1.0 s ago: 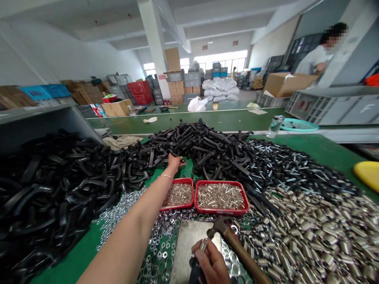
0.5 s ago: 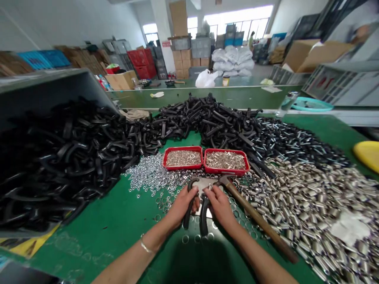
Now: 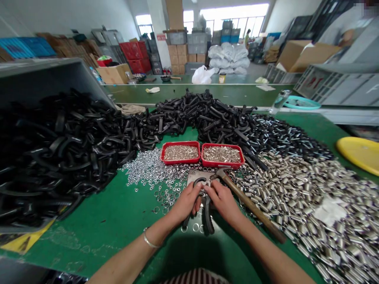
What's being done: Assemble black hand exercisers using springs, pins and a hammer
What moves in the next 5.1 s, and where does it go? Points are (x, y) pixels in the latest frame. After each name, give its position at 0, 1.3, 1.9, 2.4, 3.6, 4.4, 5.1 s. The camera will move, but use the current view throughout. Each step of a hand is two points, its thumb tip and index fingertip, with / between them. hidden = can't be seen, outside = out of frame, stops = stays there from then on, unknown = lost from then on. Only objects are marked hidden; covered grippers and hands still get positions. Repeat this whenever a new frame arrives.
wooden-handled hammer: (245, 199) (245, 199) (245, 199) (245, 199) (245, 199) (230, 182) (228, 191)
black exerciser handle with spring: (208, 213) (200, 211) (197, 198) (197, 198) (203, 195) stops
black hooked exerciser handle: (191, 205) (191, 198) (196, 185) (196, 185) (203, 181) (201, 182) (199, 185)
left hand: (201, 183)/(203, 191) (208, 203)/(201, 190) (210, 152)/(212, 154) (211, 150)/(209, 151) (206, 185)/(203, 186) (202, 197)/(206, 186) (202, 196)/(200, 176)
right hand: (206, 186)/(210, 194) (209, 187)/(207, 182) (214, 154)/(214, 154) (214, 153)/(214, 153) (216, 179)/(216, 181) (225, 184)/(230, 181) (225, 194)/(221, 188)

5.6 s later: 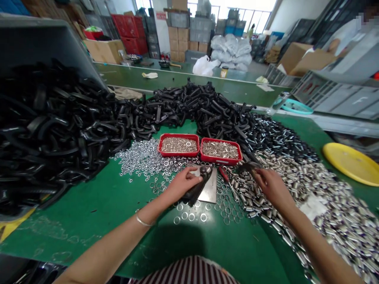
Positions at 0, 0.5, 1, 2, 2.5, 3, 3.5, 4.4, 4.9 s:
wooden-handled hammer: (264, 183) (250, 190) stops
red-handled screwdriver: (227, 180) (227, 180) (231, 173) (214, 167) (209, 161) (217, 169) (214, 168) hidden hidden
black hooked exerciser handle: (200, 188) (209, 188) (209, 188) (209, 189) (208, 191) (209, 190) (209, 193) (209, 188) (209, 188)
left hand: (200, 180)/(198, 168) (203, 187)/(199, 177) (201, 187)/(199, 177) (201, 188)/(198, 178) (200, 188)/(199, 178) (200, 188)/(199, 177) (200, 188)/(199, 177) (175, 142)/(176, 144) (190, 160)/(189, 161)
right hand: (254, 175)/(252, 176) (228, 182)/(230, 182) (232, 177)/(229, 175) (209, 165)/(208, 169) (208, 156)/(205, 166) (211, 169)/(211, 172) (207, 166)/(207, 174) (185, 145)/(184, 148) (184, 142)/(184, 142)

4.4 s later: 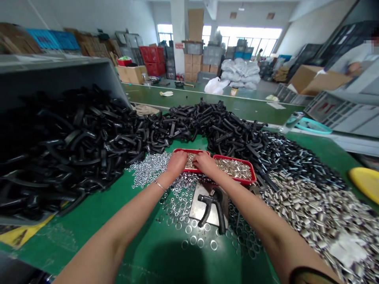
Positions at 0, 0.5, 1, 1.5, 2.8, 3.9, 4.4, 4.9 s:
wooden-handled hammer: (262, 202) (262, 202) (262, 202) (262, 202) (262, 202) (287, 246) (238, 229) (250, 239)
left hand: (187, 159)/(188, 160) (201, 179)/(201, 180) (215, 200)/(212, 200) (210, 207)/(214, 201) (192, 162)/(193, 163) (187, 156)/(187, 156) (189, 169)/(190, 170) (212, 186)/(213, 188)
right hand: (196, 163)/(196, 165) (196, 159)/(195, 159) (199, 157)/(197, 157) (225, 195)/(224, 194) (213, 202)/(215, 203) (272, 222)/(269, 222) (233, 218)/(234, 228) (245, 217)/(238, 228)

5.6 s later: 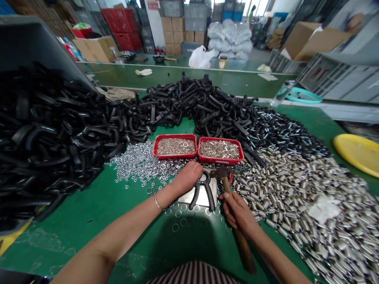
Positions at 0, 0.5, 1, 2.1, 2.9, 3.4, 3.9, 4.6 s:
wooden-handled hammer: (234, 213) (233, 183) (234, 188) (283, 188) stops
black exerciser handle with spring: (196, 194) (195, 194) (195, 194) (97, 205) (97, 211) stops
black hooked exerciser handle: (210, 192) (209, 193) (208, 193) (111, 210) (114, 207) stops
silver coil spring: hidden hidden hidden hidden (234, 177) (202, 179) (209, 181) (206, 186)
left hand: (203, 172)/(203, 173) (201, 187)/(196, 180) (197, 184)/(193, 179) (99, 210)/(102, 200) (156, 197)/(158, 194) (159, 183)/(160, 185) (179, 176)/(180, 177) (203, 186)/(203, 184)
right hand: (226, 193)/(223, 198) (221, 179)/(224, 185) (221, 185)/(224, 192) (261, 177)/(259, 171) (233, 178)/(236, 169) (205, 175)/(203, 169) (212, 175)/(211, 175) (209, 180)/(208, 183)

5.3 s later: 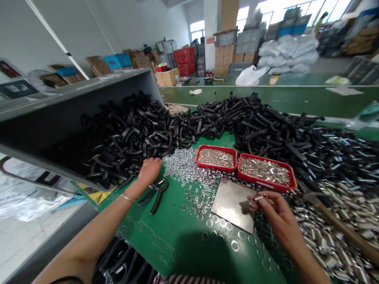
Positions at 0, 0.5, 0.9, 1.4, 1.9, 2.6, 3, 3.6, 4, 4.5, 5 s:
black curved exerciser handle: hidden hidden (150, 165) (211, 208) outside (243, 257) (238, 214) (252, 236) (234, 207) (236, 199) (241, 195)
silver coil spring: (252, 202) (260, 212) (257, 216) (256, 221) (261, 224) (256, 222) (262, 228) (257, 223) (240, 185) (236, 178) (240, 182)
left hand: (160, 168)/(166, 166) (151, 165)/(152, 164) (149, 167)/(152, 166) (220, 205)/(218, 191) outside (251, 277)/(250, 248) (243, 223)/(240, 207) (255, 246)/(255, 226) (244, 191)/(241, 192) (244, 182)/(242, 187) (247, 186)/(247, 188)
right hand: (259, 200)/(258, 195) (266, 209)/(267, 206) (269, 216)/(267, 210) (268, 221)/(264, 214) (271, 222)/(267, 217) (263, 221)/(262, 216) (269, 228)/(268, 222) (261, 224)/(259, 220) (263, 204)/(260, 203) (278, 211)/(278, 216) (256, 194)/(251, 197)

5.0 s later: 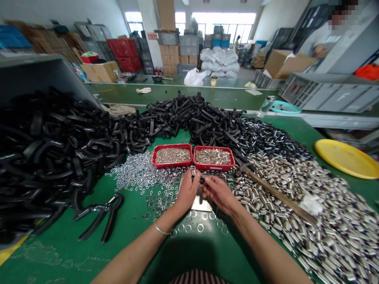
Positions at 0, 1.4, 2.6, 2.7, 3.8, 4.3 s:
black curved exerciser handle: (196, 182) (195, 194) (190, 193) (187, 190) (189, 194) (194, 192)
silver coil spring: (194, 172) (195, 182) (192, 182) (188, 180) (190, 185) (193, 183)
adjusting screw with black knob: hidden (260, 152) (201, 195) (200, 192) (195, 198) (200, 192)
left hand: (199, 174)/(200, 175) (194, 176)/(195, 181) (196, 184)/(193, 189) (194, 183)/(192, 188) (195, 188)/(194, 192) (198, 183)/(199, 186)
right hand: (206, 178)/(204, 181) (253, 154)/(256, 153) (205, 191)/(198, 205) (201, 197)/(201, 199) (198, 194)/(195, 206) (202, 194)/(201, 206)

